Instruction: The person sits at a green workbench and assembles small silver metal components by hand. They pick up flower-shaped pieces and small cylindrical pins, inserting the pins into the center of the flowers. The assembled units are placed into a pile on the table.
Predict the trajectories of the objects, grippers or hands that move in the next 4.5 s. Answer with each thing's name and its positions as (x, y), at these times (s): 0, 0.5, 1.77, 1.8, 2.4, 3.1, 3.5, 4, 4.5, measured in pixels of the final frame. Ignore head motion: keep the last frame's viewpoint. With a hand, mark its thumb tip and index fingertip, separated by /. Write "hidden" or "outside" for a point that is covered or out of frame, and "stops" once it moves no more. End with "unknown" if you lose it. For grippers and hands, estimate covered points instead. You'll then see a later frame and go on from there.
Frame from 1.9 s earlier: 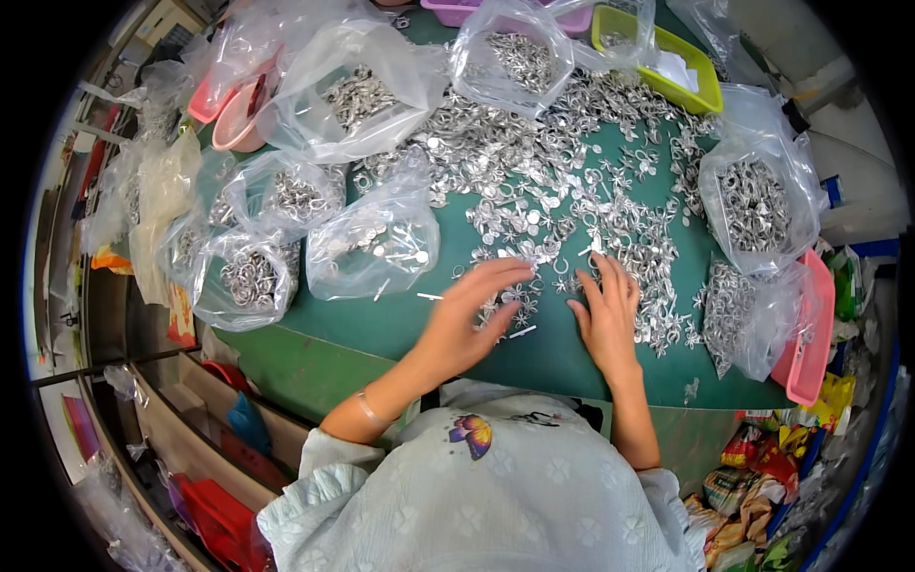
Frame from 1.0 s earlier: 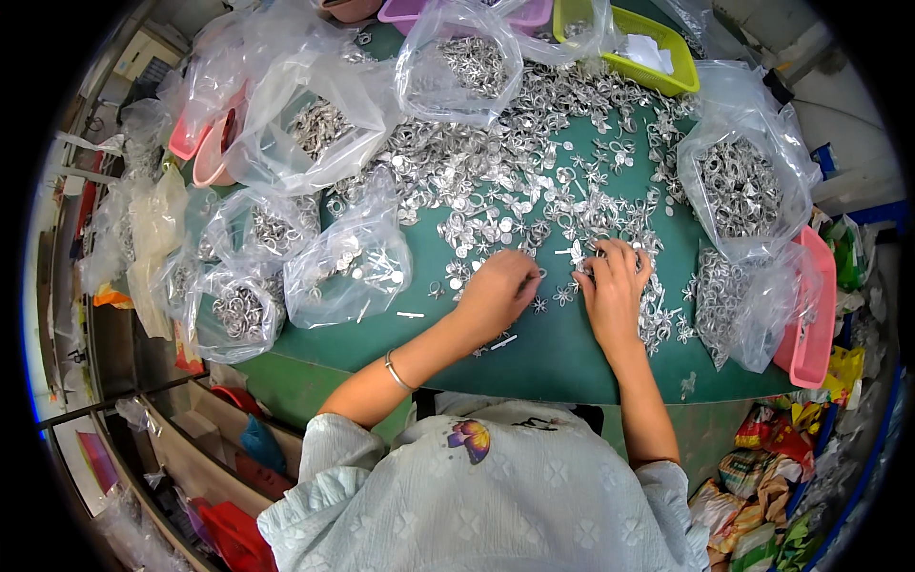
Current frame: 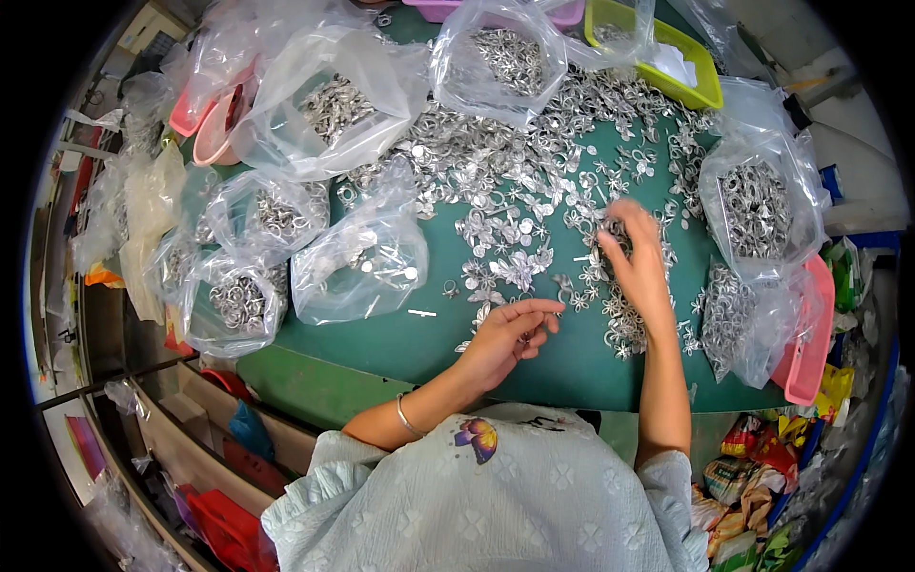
bunch of silver rings: (525, 337) (493, 324) hidden hidden (513, 335) (517, 325) (531, 328) stops
left hand: (540, 317)/(561, 309) (507, 297)/(523, 281) (526, 297)/(538, 287) (527, 298)/(538, 288) (528, 302)/(552, 304) (541, 306)/(558, 285) (552, 306)/(570, 291) (541, 297)/(562, 295) (541, 303)/(560, 291)
right hand: (594, 244)/(605, 222) (571, 313)/(569, 292) (558, 259)/(569, 257) (556, 260)/(567, 258) (570, 235)/(580, 237) (599, 234)/(597, 230) (594, 187)/(595, 182) (555, 233)/(560, 221) (556, 244)/(558, 233)

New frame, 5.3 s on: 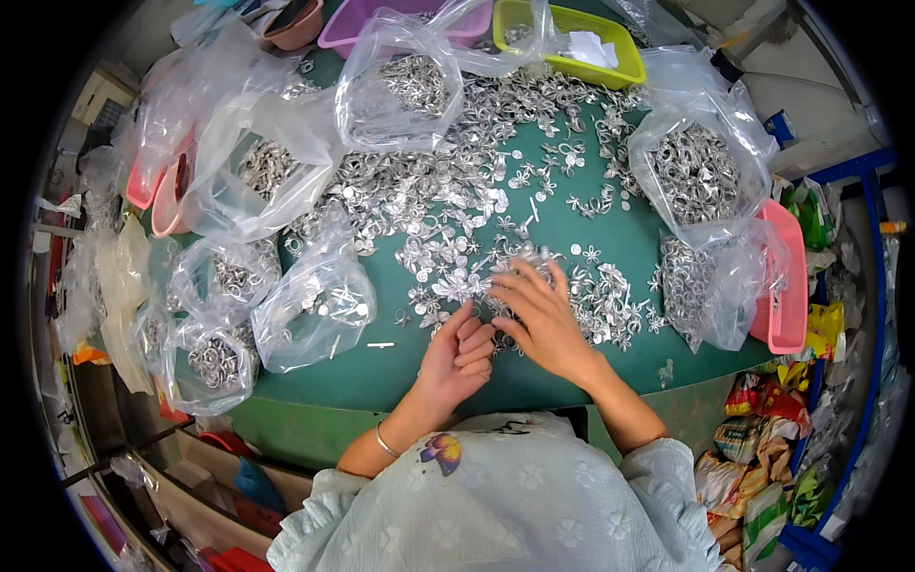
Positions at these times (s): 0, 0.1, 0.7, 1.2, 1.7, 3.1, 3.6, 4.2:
bunch of silver rings: (482, 354) (483, 356) (485, 365) (495, 367) (498, 361) hidden hidden (526, 349)
bunch of silver flower pieces: hidden hidden (624, 262) (620, 304) (614, 345) (625, 353) (620, 352) (613, 351)
left hand: (464, 302)/(456, 334) (460, 302)/(451, 336) (502, 339)/(520, 329) (514, 345)/(531, 337) (526, 352)/(538, 347) (565, 349)/(562, 340) (554, 340)/(555, 344) (556, 342)/(560, 341)
right hand: (501, 322)/(500, 293) (503, 338)/(496, 314) (612, 259)/(615, 250) (582, 320)/(594, 312) (592, 342)/(597, 323) (630, 338)/(625, 332) (605, 341)/(610, 334) (597, 341)/(591, 340)

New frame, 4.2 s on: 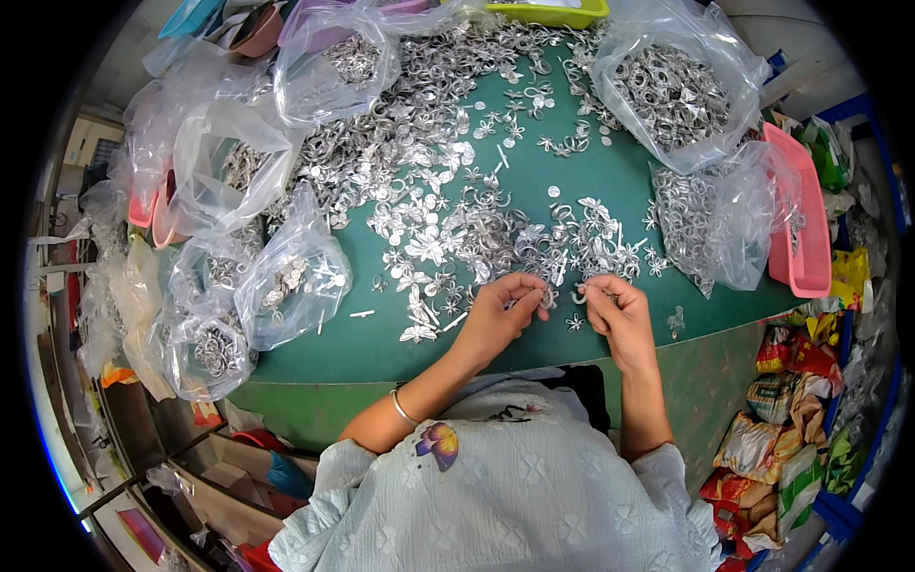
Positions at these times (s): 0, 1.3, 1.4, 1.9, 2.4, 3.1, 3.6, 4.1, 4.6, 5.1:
bunch of silver rings: (510, 305) (514, 323) (512, 324) (503, 335) (504, 340) (499, 348) (493, 350) stops
bunch of silver flower pieces: (608, 300) (606, 308) (610, 298) (596, 307) (596, 282) (570, 290) (593, 284) (587, 293) (582, 271) (566, 281)
left hand: (541, 294)/(548, 293) (521, 287)/(548, 302) (519, 287)/(542, 309) (517, 295)/(544, 308) (523, 316)/(542, 310) (516, 321)/(537, 317) (510, 323)/(531, 319) stops
right hand: (588, 290)/(582, 290) (571, 303)/(571, 290) (576, 290)/(578, 275) (564, 292)/(572, 288) (569, 269)/(577, 258) (547, 286)/(553, 270) (573, 282)/(567, 257) (579, 273)/(576, 261) (558, 268)/(566, 256) (553, 278)/(559, 266)

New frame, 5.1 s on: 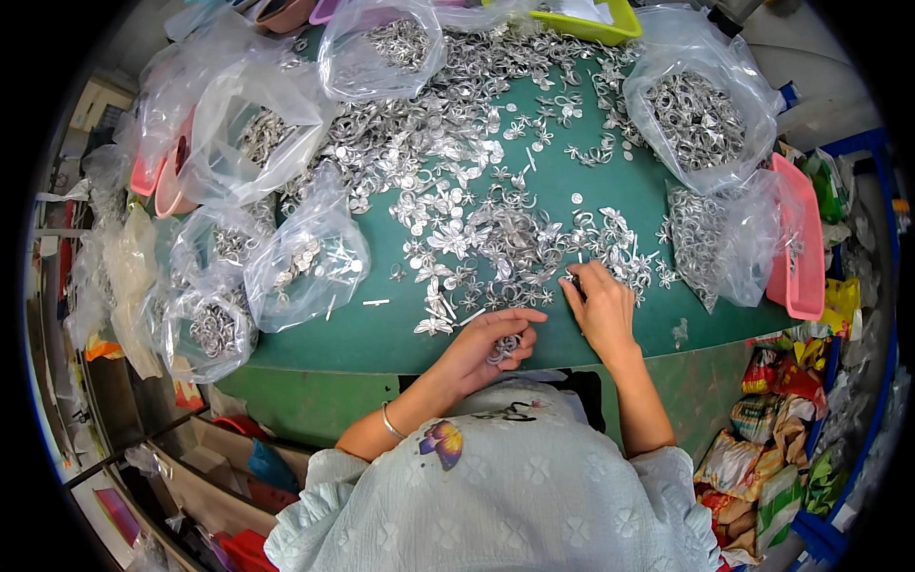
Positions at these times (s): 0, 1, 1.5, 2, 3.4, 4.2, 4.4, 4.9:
bunch of silver flower pieces: (580, 286) (657, 272) (666, 287) (681, 300) (657, 306) (665, 305) (682, 309) (677, 297)
right hand: (568, 282)/(575, 270) (662, 250)/(653, 245) (644, 274)/(656, 260) (686, 283)/(678, 267) (640, 296)/(639, 284) (650, 287)/(651, 279) (701, 288)/(693, 291) (670, 281)/(660, 285)

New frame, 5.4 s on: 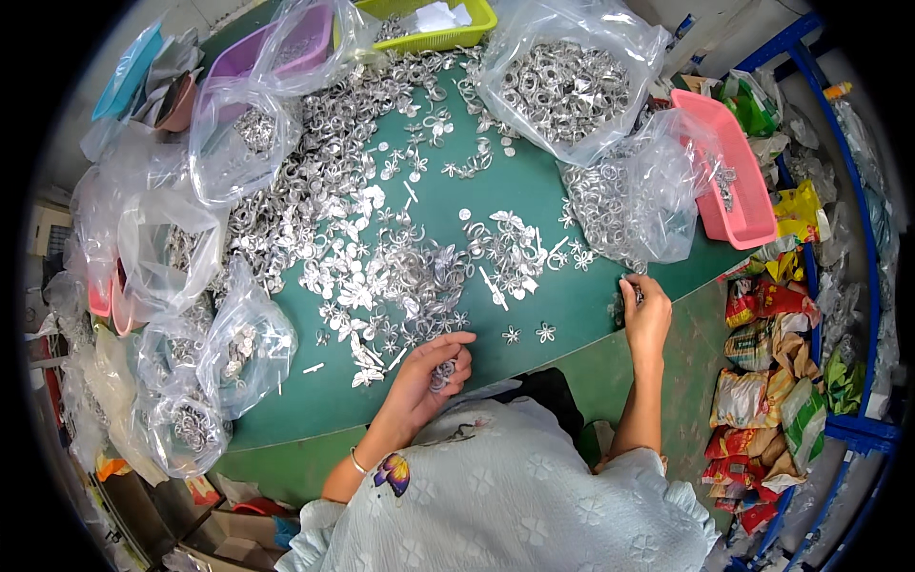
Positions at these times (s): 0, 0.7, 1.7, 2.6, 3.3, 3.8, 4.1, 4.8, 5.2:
bunch of silver rings: (442, 375) (440, 370) (430, 364) (456, 372) (449, 354) (444, 338) (457, 344) (458, 356) (476, 358)
bunch of silver flower pieces: (636, 295) (568, 285) (281, 128) hidden hidden hidden hidden hidden hidden
small bunch of silver leaf charms: hidden hidden hidden hidden hidden hidden hidden (601, 280) (555, 271)
left hand: (455, 346)/(471, 339) (452, 344)/(468, 337) (435, 337)/(455, 324) (474, 342)/(491, 338) (491, 286)/(485, 261) (458, 305)/(476, 294) (465, 308)/(486, 300) (468, 320)/(490, 314) (487, 328)/(502, 316)
right hand: (620, 284)/(631, 280) (580, 254)/(565, 254) (271, 108)/(261, 125) (546, 305)/(566, 262) (569, 267)/(574, 244) (574, 276)/(574, 271) (551, 284)/(562, 274) (580, 271)/(578, 273) (542, 264)/(545, 251)

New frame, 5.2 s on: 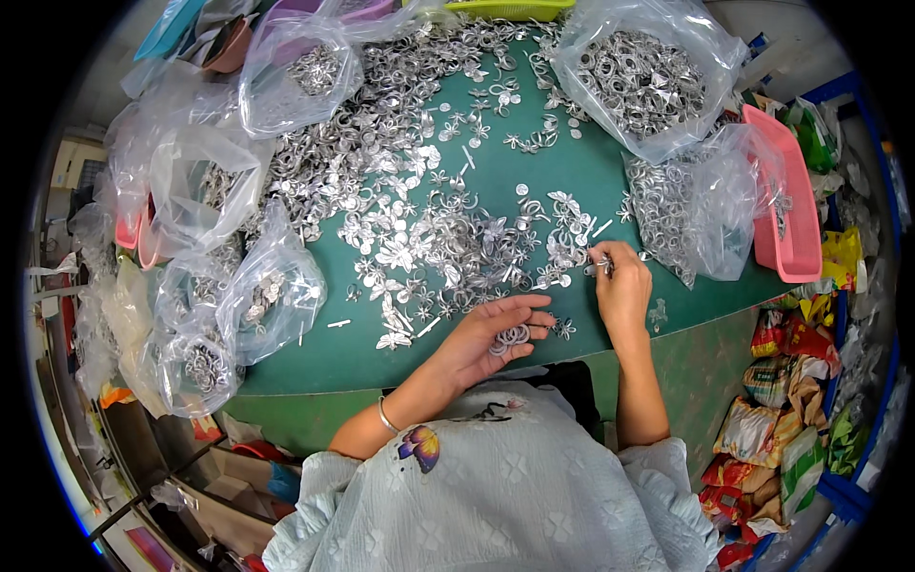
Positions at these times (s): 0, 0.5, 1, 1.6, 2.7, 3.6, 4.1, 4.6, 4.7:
bunch of silver rings: (510, 339) (521, 330) (516, 304) (510, 270) (514, 331) hidden hidden hidden hidden
small bunch of silver leaf charms: (605, 265) (616, 275) (632, 276) hidden (624, 264) (587, 216) (566, 212) (611, 239) (605, 228)
left hand: (527, 310)/(545, 300) (535, 294)/(559, 295) (569, 260)/(563, 242) (521, 241)/(532, 248) (532, 294)/(550, 301) (524, 310)/(533, 295) (522, 288)/(527, 281) (511, 299)/(520, 294) (511, 302)/(521, 295)
right hand: (593, 254)/(598, 242) (590, 267)/(594, 259) (609, 265)/(617, 273) (586, 254)/(603, 251) (623, 252)/(616, 243) (569, 217)/(581, 208) (544, 212)/(547, 204) (585, 226)/(583, 235) (572, 225)/(575, 230)

